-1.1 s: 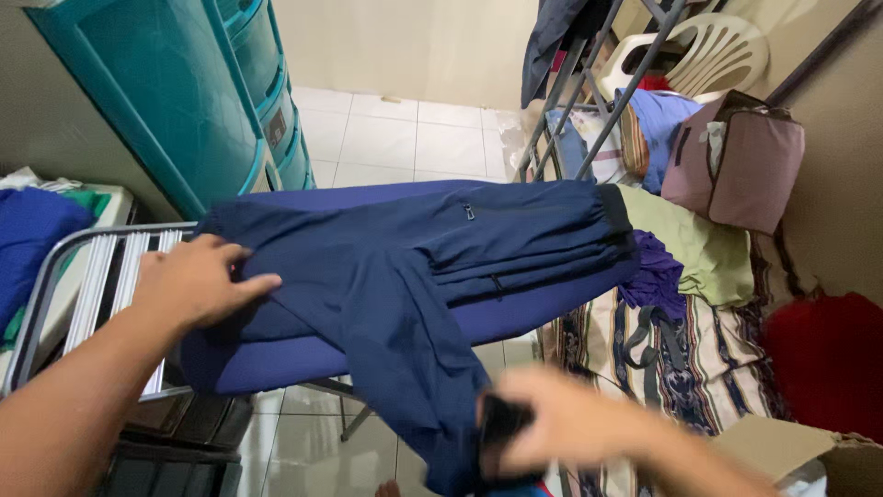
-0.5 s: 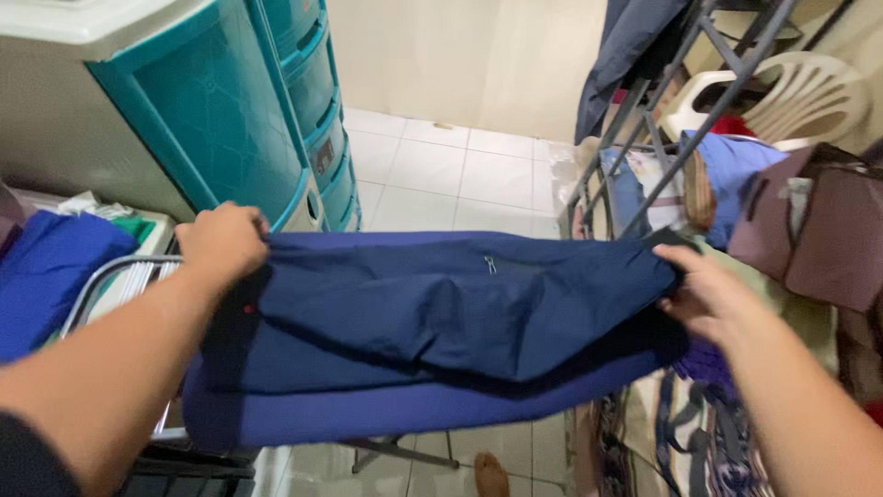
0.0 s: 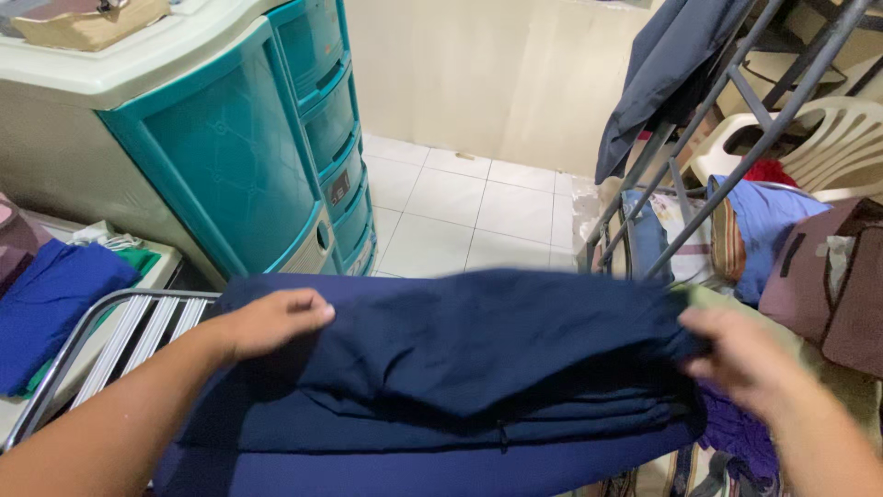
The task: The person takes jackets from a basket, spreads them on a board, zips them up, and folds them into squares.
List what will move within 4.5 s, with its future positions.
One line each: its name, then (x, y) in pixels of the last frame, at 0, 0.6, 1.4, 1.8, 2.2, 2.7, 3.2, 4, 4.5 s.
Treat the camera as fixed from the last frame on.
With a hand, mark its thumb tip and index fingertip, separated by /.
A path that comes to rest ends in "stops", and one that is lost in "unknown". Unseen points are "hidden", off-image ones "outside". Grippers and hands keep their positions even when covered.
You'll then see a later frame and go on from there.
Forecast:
navy blue zip-up jacket: (453, 359) (466, 368) (509, 352) (426, 368) (437, 359) (425, 373) (444, 356) (354, 405) outside
left hand: (329, 317)/(319, 329) (471, 361)/(463, 339) (416, 320)/(410, 302) (367, 324)/(368, 311) (424, 349)/(404, 305) (345, 343)/(311, 293) (286, 392)/(300, 349) (180, 402)/(241, 381) outside
right hand: (686, 314)/(677, 300) (627, 341)/(639, 368) (632, 226)/(639, 212) (432, 349)/(441, 316) (447, 410)/(452, 310) (505, 311)/(500, 305) (537, 438)/(530, 435) (308, 327)/(312, 348) outside

